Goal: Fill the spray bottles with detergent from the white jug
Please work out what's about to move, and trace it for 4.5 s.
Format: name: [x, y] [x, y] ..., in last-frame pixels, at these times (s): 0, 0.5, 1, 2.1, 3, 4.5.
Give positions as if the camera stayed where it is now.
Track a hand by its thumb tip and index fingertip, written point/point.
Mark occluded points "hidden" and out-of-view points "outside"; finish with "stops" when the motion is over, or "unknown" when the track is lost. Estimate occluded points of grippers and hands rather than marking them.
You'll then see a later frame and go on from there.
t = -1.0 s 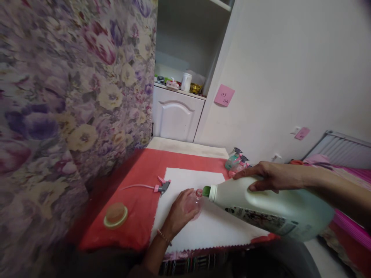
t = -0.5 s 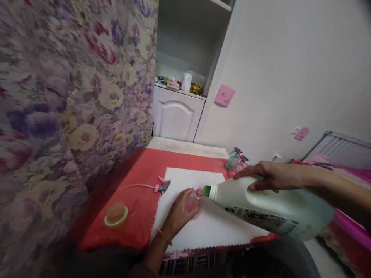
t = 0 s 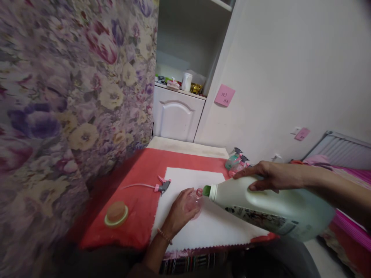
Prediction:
white detergent jug: [270, 206] [271, 206] [272, 207] [257, 208] [204, 164] [209, 167]
pink translucent spray bottle body: [192, 202] [193, 202] [193, 203] [194, 203] [192, 203] [222, 210]
left hand: [195, 208]/[194, 190] [196, 209]/[194, 190] [196, 209]/[195, 190] [196, 211]/[193, 188] [192, 212]/[190, 190] [231, 220]/[217, 195]
right hand: [252, 190]/[235, 180] [252, 190]/[235, 180] [252, 190]/[235, 180] [254, 189]/[242, 177] [205, 178]/[205, 175] [231, 227]/[229, 204]

